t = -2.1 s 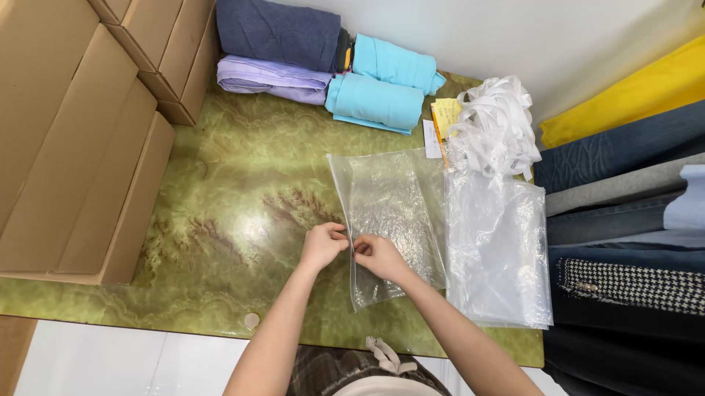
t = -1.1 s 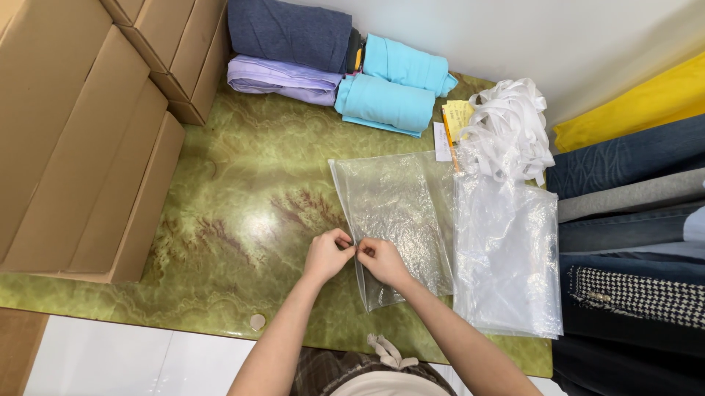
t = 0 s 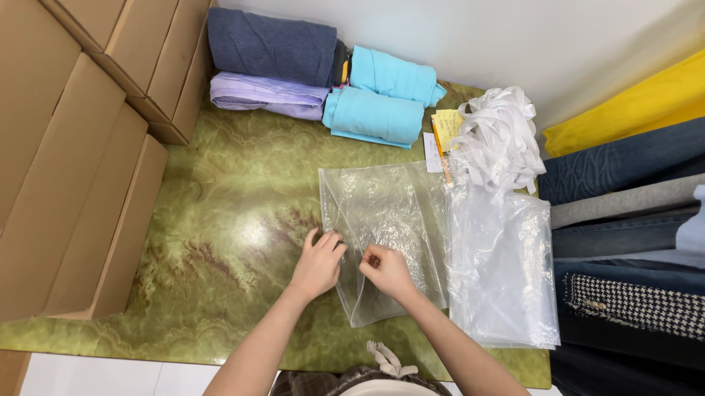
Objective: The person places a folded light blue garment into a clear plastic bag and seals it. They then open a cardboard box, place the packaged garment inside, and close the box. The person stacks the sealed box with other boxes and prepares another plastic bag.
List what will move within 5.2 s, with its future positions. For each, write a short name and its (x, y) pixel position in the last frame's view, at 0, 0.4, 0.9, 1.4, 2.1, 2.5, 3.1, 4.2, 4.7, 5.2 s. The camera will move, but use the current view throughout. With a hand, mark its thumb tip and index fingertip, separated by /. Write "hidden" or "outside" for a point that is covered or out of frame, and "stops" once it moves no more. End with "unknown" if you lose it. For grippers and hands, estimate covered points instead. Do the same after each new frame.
clear plastic bag: (383, 240) (383, 239) (389, 230) (388, 219) (390, 223) (390, 230) (388, 236) stops
rolled light blue garment: (374, 117) (374, 117) (374, 117) (374, 119) (374, 144) (361, 150) (268, 246) (303, 248) (333, 250) (350, 242)
left hand: (334, 263)/(341, 253) (343, 256)/(347, 231) (340, 210)/(346, 201) (366, 137)/(379, 99) (387, 160)/(362, 124) (373, 162)/(344, 131) (285, 250)/(243, 234) (319, 244)/(296, 224) (352, 248)/(327, 212) (347, 277)/(347, 213)
right hand: (361, 265)/(366, 265) (358, 243)/(365, 253) (393, 225)/(400, 249) (383, 226)/(387, 245) (385, 227)/(399, 248) (389, 234)/(396, 252) (374, 242)/(378, 255) (364, 231)/(372, 235) (375, 230)/(375, 237) (363, 244)/(368, 250)

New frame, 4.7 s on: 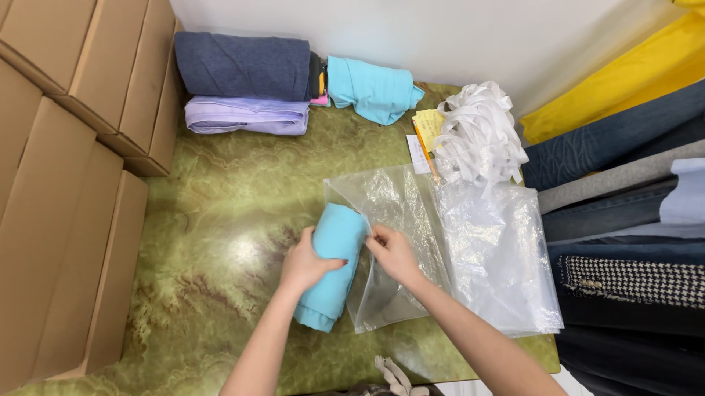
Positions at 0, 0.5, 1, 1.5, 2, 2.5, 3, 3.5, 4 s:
clear plastic bag: (391, 244) (390, 247) (390, 248) (394, 245) (396, 248) (401, 277) (394, 261) (386, 256) (335, 251)
rolled light blue garment: (331, 266) (348, 257) (353, 254) (371, 241) (372, 245) (380, 262) (380, 262) (380, 262) (317, 272)
left hand: (351, 263)/(320, 229) (350, 293)/(341, 228) (320, 297)/(334, 252) (348, 301)/(348, 246) (357, 297)/(346, 251) (357, 323)/(363, 290) (330, 199)/(319, 193) (339, 195)/(325, 206) (259, 194)/(244, 213)
right hand: (371, 241)/(372, 247) (361, 257)/(367, 263) (343, 269)/(350, 275) (357, 288)/(366, 282) (367, 314)/(376, 319) (354, 348)/(364, 354) (370, 336)/(373, 373) (369, 329)/(361, 329) (321, 341)/(318, 350)

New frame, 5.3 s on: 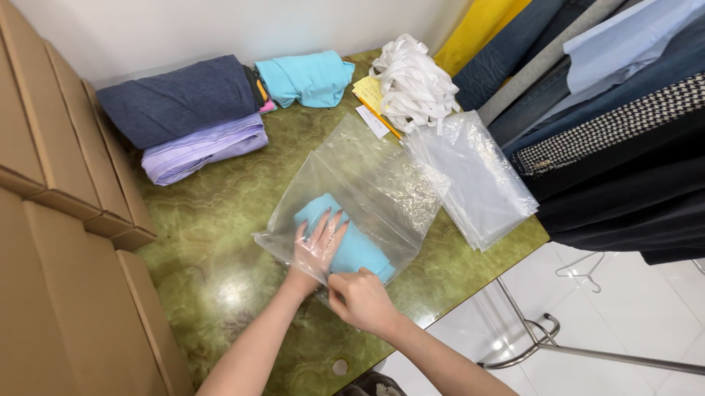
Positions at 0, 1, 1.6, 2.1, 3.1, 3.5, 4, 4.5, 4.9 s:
clear plastic bag: (355, 209) (363, 205) (368, 201) (368, 181) (370, 199) (371, 195) (364, 219) (364, 226) (356, 247)
rolled light blue garment: (344, 240) (373, 216) (375, 213) (378, 193) (385, 183) (386, 182) (384, 169) (388, 161) (389, 169)
left hand: (329, 241)/(346, 220) (336, 213)/(339, 189) (366, 208)/(379, 200) (367, 194)/(384, 184) (369, 189)/(384, 173) (371, 186)/(384, 172) (371, 174)/(383, 159) (374, 171)/(390, 147) (322, 308)/(321, 287)
right hand: (337, 291)/(345, 297) (326, 248)/(329, 235) (299, 242)/(306, 239) (324, 250)/(323, 240) (387, 279)/(382, 289) (383, 262)/(374, 277) (383, 323)/(388, 340) (377, 330)/(363, 321) (411, 338)/(393, 334)

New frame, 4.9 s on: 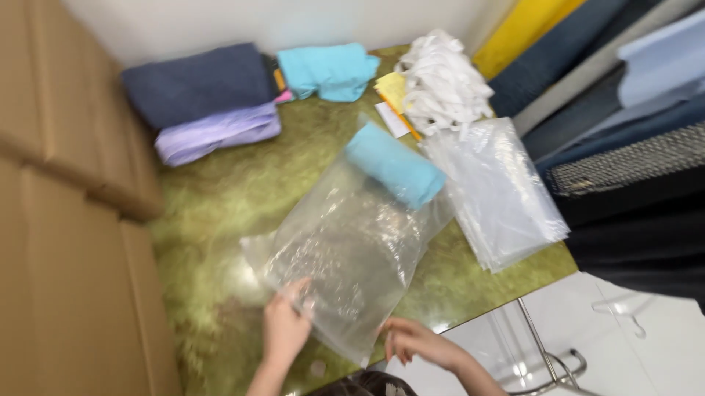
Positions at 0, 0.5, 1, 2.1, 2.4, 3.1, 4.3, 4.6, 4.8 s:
clear plastic bag: (350, 242) (357, 251) (346, 243) (326, 234) (319, 238) (320, 238) (319, 244) (317, 247) (318, 251)
rolled light blue garment: (394, 165) (399, 178) (397, 174) (373, 188) stops
left hand: (306, 297)/(308, 277) (249, 245)/(248, 252) (221, 235)/(225, 236) (261, 288)/(261, 295) (257, 299)/(258, 308) (253, 303)/(252, 318) (272, 228)/(258, 204) (250, 243)/(231, 218) (240, 255)/(219, 232)
right hand: (392, 344)/(376, 336) (389, 295)/(383, 302) (382, 302)/(383, 310) (341, 331)/(345, 344) (328, 231)/(336, 204) (303, 229)/(309, 198) (324, 254)/(329, 222) (340, 276)/(344, 245) (345, 289)/(348, 256)

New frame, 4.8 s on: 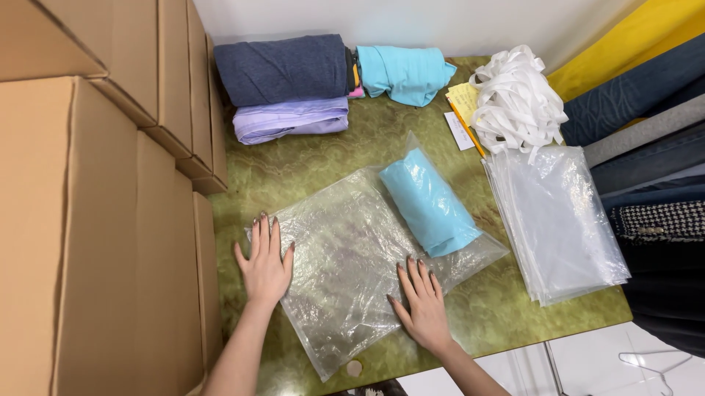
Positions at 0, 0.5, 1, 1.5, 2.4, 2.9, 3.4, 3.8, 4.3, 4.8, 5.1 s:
clear plastic bag: (369, 255) (366, 249) (363, 245) (398, 210) (422, 212) (422, 213) (418, 219) (426, 221) (419, 233) (413, 243) (422, 245)
rolled light blue garment: (428, 204) (428, 204) (428, 204) (428, 204) (439, 209) (426, 206) (428, 211) (426, 211) (419, 238) (418, 251) (429, 257)
left hand: (292, 246)/(275, 220) (286, 285)/(254, 264) (290, 287)/(295, 307) (356, 238)/(365, 240) (452, 191)/(455, 168) (462, 180)/(457, 164) (458, 172)/(451, 151) (428, 149)/(405, 149) (396, 200)/(382, 200) (401, 209)/(390, 205) (415, 223)/(405, 213)
right hand: (391, 299)/(399, 266) (359, 365)/(344, 327) (352, 379)/(347, 335) (427, 298)/(411, 294) (516, 231)/(561, 217) (469, 209)/(483, 200) (486, 238)/(497, 223) (507, 261)/(502, 265) (484, 267)/(476, 265) (484, 256)/(478, 254) (524, 251)/(511, 250)

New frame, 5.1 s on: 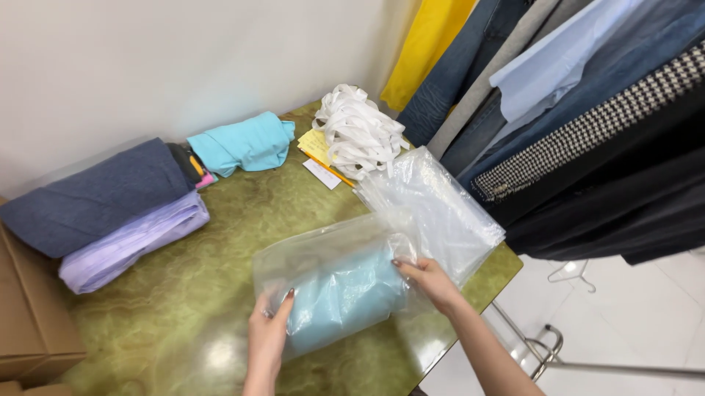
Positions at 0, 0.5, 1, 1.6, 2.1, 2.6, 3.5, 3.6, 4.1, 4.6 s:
clear plastic bag: (338, 284) (410, 204) (411, 203) (410, 190) stops
rolled light blue garment: (342, 297) (417, 217) (410, 217) (414, 199) stops
left hand: (290, 290)/(283, 281) (393, 213)/(375, 219) (406, 214)/(388, 202) (326, 268)/(294, 259) outside outside unknown
right hand: (398, 265)/(391, 267) (455, 177)/(458, 175) (424, 198)/(422, 180) (366, 210)/(359, 190) (225, 365)/(221, 319) outside unknown

